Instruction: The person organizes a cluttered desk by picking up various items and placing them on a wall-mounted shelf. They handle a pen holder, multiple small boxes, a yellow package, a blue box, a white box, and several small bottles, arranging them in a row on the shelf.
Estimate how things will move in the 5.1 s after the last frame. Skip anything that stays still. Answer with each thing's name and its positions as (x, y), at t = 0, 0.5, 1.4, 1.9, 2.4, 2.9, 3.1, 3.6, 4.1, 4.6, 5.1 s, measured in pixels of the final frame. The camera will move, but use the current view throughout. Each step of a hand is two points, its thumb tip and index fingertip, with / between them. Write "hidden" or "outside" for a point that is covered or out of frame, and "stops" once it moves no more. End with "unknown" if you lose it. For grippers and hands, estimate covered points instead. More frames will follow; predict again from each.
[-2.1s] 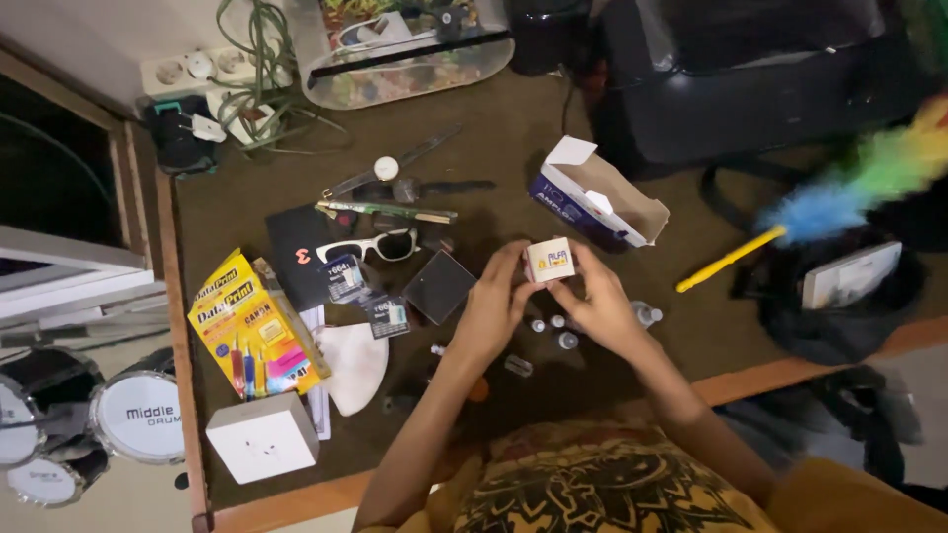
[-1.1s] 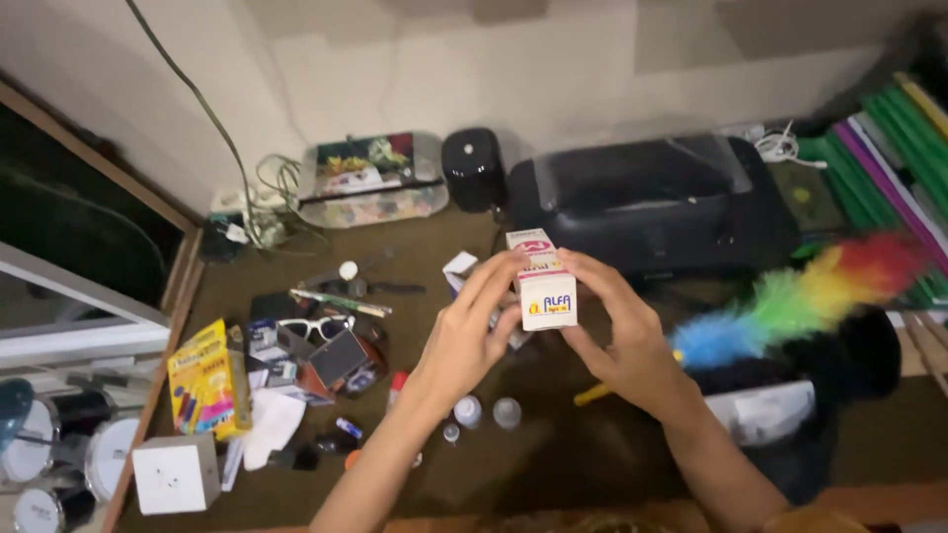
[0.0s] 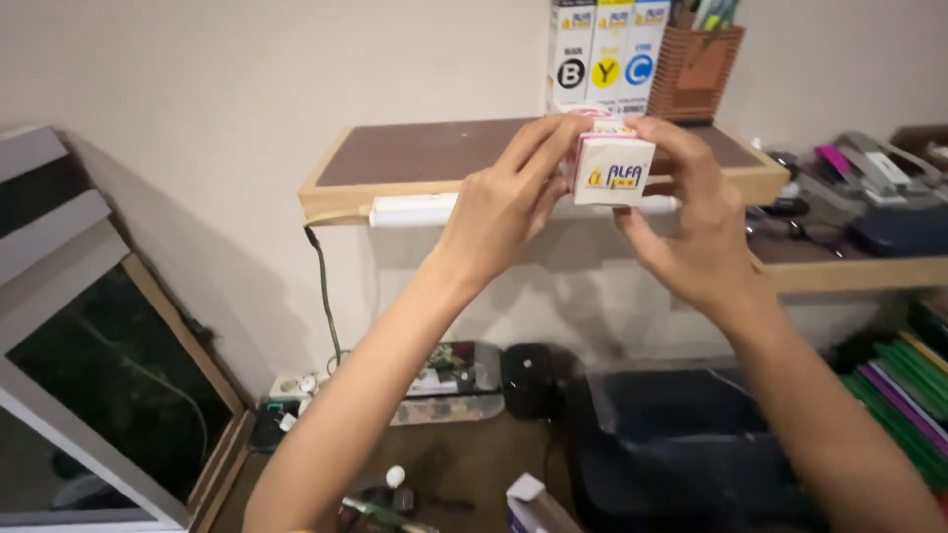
white Alfa magenta ink box: (607, 160) (554, 70) (534, 61) (541, 68) (537, 65) (528, 103) (528, 103) hidden hidden hidden hidden
left hand: (569, 180)/(585, 121) (515, 99)/(528, 41) (531, 39)/(524, 13) (524, 109)/(531, 78) (560, 129)/(521, 101) (577, 115)/(563, 69) (583, 186)/(560, 135) (574, 479)/(550, 404) outside outside outside
right hand: (620, 202)/(651, 133) (568, 101)/(576, 46) (557, 110)/(545, 57) (557, 117)/(554, 60) (553, 127)/(557, 91) (583, 119)/(574, 81) (605, 182)/(597, 133) (626, 452)/(600, 403) outside outside outside

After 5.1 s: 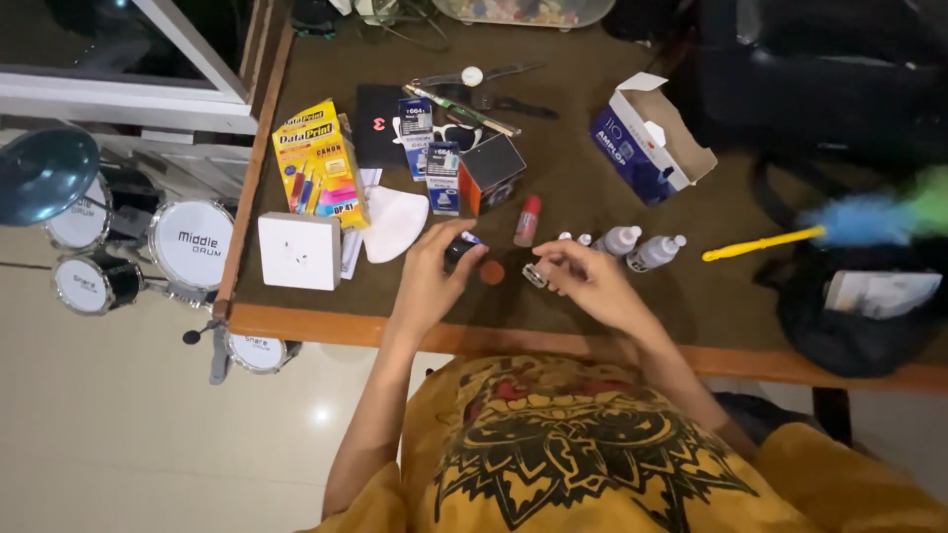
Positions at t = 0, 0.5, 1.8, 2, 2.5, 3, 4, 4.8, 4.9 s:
blue Epson 664 ink box: (443, 179) (443, 179) (493, 156) (557, 159) (820, 177) outside hidden hidden hidden
left hand: (484, 249)/(478, 224) (445, 216)/(422, 179) (498, 199)/(474, 150) (562, 205)/(536, 142) (752, 208)/(802, 129) outside unknown
right hand: (543, 269)/(536, 251) (511, 235)/(501, 211) (504, 206)/(514, 178) (570, 218)/(584, 163) (779, 213)/(829, 145) outside unknown

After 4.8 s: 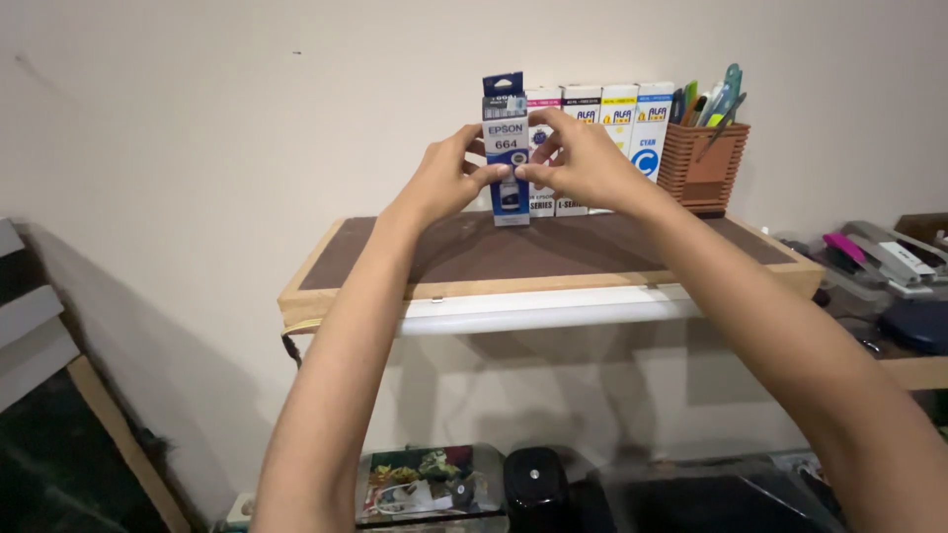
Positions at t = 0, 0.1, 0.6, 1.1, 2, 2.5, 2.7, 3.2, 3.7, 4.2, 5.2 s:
left hand: (511, 169)/(495, 130) (512, 168)/(496, 131) (496, 184)/(481, 140) (511, 217)/(518, 190) (529, 414)/(530, 377) outside outside outside outside outside outside
right hand: (523, 173)/(529, 124) (525, 175)/(531, 125) (520, 197)/(521, 174) (524, 219)/(519, 189) (591, 438)/(575, 373) outside outside outside outside outside outside

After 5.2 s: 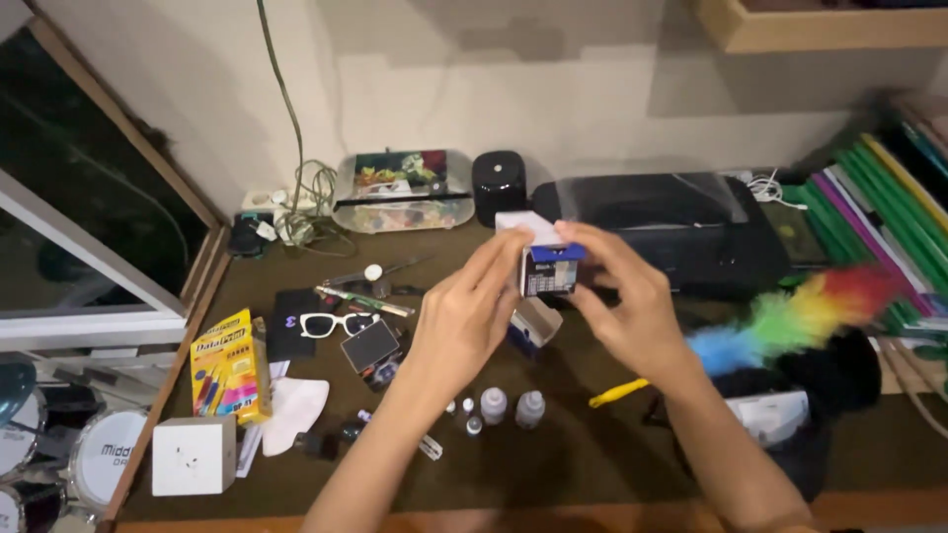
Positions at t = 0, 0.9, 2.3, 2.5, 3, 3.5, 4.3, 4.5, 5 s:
blue Epson 664 ink box: (542, 258) outside outside outside outside hidden hidden hidden hidden
left hand: (516, 286)/(528, 240) outside outside outside outside outside (412, 327)/(414, 305) (429, 380)/(429, 361) (391, 415)/(383, 399)
right hand: (564, 285)/(565, 233) outside outside outside outside outside (520, 296)/(521, 281) (506, 349)/(500, 332) (433, 413)/(423, 395)

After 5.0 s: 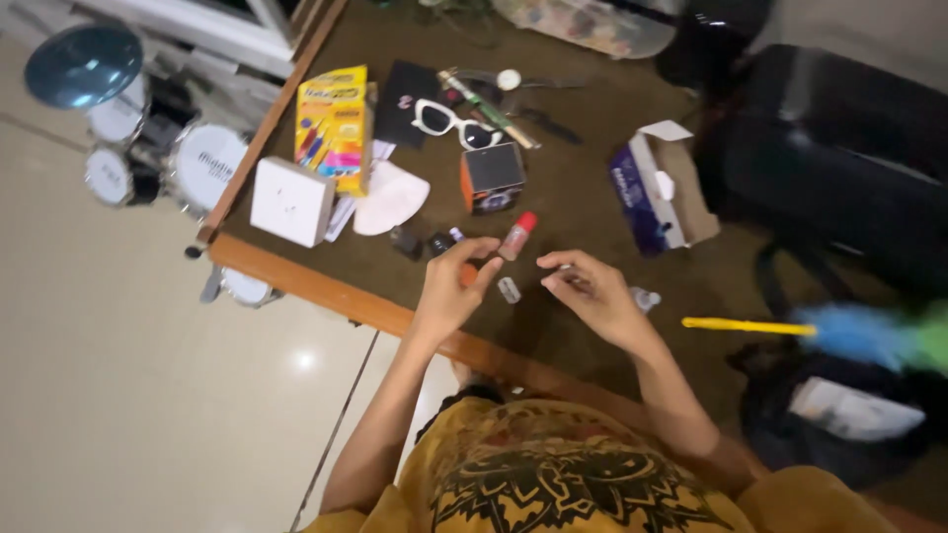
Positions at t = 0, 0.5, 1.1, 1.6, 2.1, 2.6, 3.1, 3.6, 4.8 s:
yellow DataPrint refill packages: (333, 129) (333, 129) (333, 129) (352, 129) (359, 106) (429, 62) (690, 118) (915, 10) hidden
left hand: (501, 262)/(499, 243) (378, 201)/(373, 188) (331, 164)/(327, 162) (343, 181)/(336, 162) (329, 155)/(313, 131) (386, 134)/(365, 102) (595, 194)/(580, 152) (735, 132)/(729, 66) unknown
right hand: (547, 280)/(541, 257) (470, 249)/(465, 229) (380, 193)/(391, 174) (374, 193)/(393, 171) (390, 197)/(406, 151) (447, 175)/(483, 118) (661, 228)/(727, 174) (789, 181)/(941, 98) unknown

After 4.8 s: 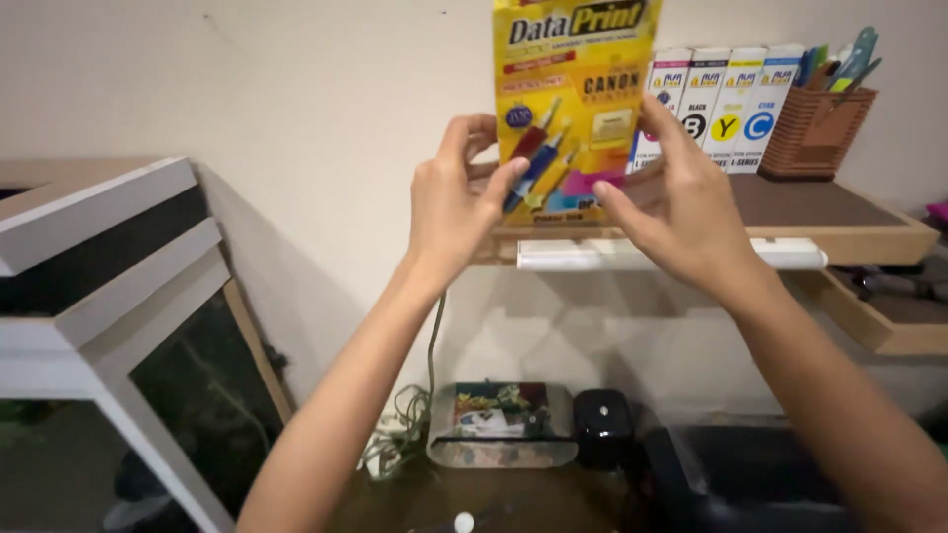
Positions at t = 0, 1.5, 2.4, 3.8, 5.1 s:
yellow DataPrint refill packages: (570, 104) (535, 84) (542, 177) hidden hidden
left hand: (522, 161)/(496, 134) (526, 167)/(523, 143) (529, 380)/(529, 334) outside outside
right hand: (598, 186)/(635, 91) (563, 178)/(562, 152) (634, 334)/(616, 286) outside outside

